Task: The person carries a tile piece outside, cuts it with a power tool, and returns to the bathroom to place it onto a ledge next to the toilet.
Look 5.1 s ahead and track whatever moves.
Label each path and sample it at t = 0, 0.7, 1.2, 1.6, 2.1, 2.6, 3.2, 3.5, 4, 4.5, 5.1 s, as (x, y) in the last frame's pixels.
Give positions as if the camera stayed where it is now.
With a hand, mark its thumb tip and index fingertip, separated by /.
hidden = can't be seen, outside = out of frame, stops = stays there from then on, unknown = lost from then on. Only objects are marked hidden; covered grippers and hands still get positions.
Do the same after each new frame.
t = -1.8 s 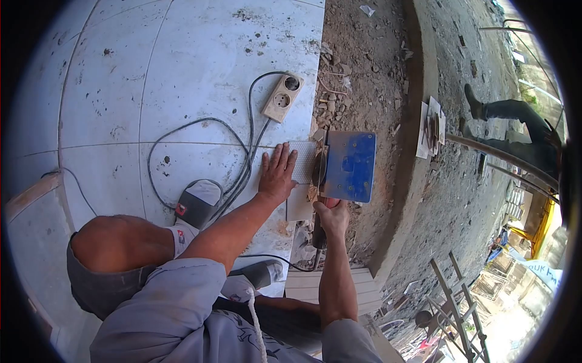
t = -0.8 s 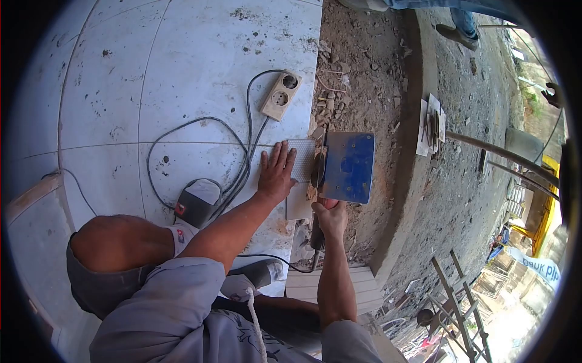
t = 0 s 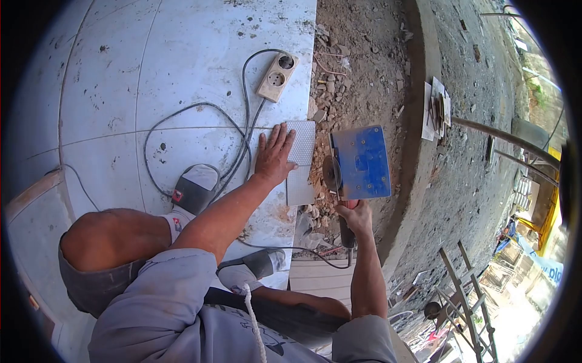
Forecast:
patterned beige tile piece: (300, 163) (304, 166) (305, 165) (299, 166) (302, 164) (312, 162) stops
angle grinder with blue guard: (347, 184) (348, 204) (355, 213) (352, 213) (346, 214) (336, 213) (330, 208) stops
left hand: (294, 167)/(293, 131) (292, 167)/(300, 142) (315, 187)/(296, 151) (301, 186)/(295, 151) (293, 205)/(285, 175) (295, 203)/(291, 172) stops
right hand: (340, 207)/(353, 196) (340, 227)/(349, 217) (343, 233)/(354, 224) (341, 233)/(350, 226) (335, 236)/(345, 227) (324, 234)/(332, 224) (322, 230)/(331, 221) (320, 230)/(334, 217) stops

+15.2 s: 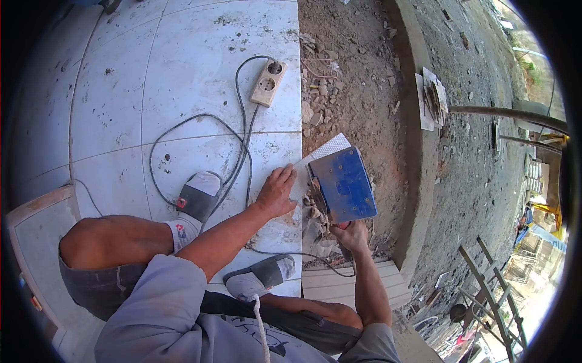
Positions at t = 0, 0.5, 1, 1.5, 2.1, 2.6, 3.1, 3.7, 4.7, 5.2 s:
angle grinder with blue guard: (338, 203) (338, 203) (339, 202) (338, 202) (345, 207) (351, 214) (341, 205) (337, 204) (359, 211) (356, 209)
right hand: (333, 229)/(344, 219) (332, 230)/(343, 217) (332, 229)/(345, 215) (333, 230)/(344, 216) (338, 232)/(347, 222) (342, 237)/(351, 227) (332, 231)/(344, 218) (331, 230)/(341, 219) (345, 232)/(356, 221) (346, 223)/(350, 217)

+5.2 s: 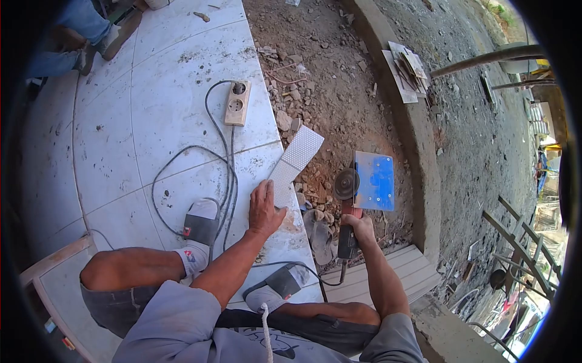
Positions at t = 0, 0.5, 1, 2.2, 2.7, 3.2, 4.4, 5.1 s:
angle grinder with blue guard: (354, 201) (349, 189) (341, 185) (325, 159) (325, 167) (327, 154) (343, 195) (367, 217)
left hand: (285, 210)/(271, 182) (282, 211)/(265, 183) (288, 192)/(272, 163) (288, 192)/(274, 157) (288, 193)/(275, 157) (288, 192)/(275, 157) (293, 182)/(275, 165) (293, 182)/(276, 165)
right hand: (346, 217)/(351, 210) (342, 201)/(341, 203) (332, 202)/(341, 194) (313, 181)/(335, 169) (314, 191)/(333, 180) (315, 177)/(334, 165) (334, 208)/(342, 201) (361, 220)/(363, 220)

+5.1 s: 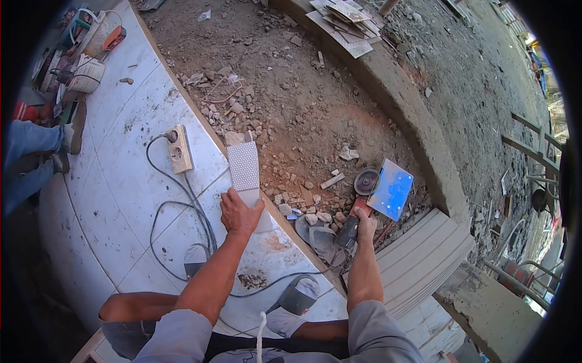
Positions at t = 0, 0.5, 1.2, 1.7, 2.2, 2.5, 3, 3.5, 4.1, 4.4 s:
patterned beige tile piece: (247, 186) (248, 188) (251, 187) (144, 258) hidden hidden hidden hidden hidden hidden
angle grinder with blue guard: (366, 201) (368, 200) (373, 208) (370, 284) (370, 284) (370, 284) hidden hidden hidden hidden
left hand: (260, 202)/(235, 193) (260, 203)/(233, 191) (262, 199)/(252, 199) (158, 278)/(193, 281) unknown
right hand: (358, 208)/(362, 206) (361, 210)/(364, 208) (348, 223)/(363, 226) outside/(202, 335) unknown

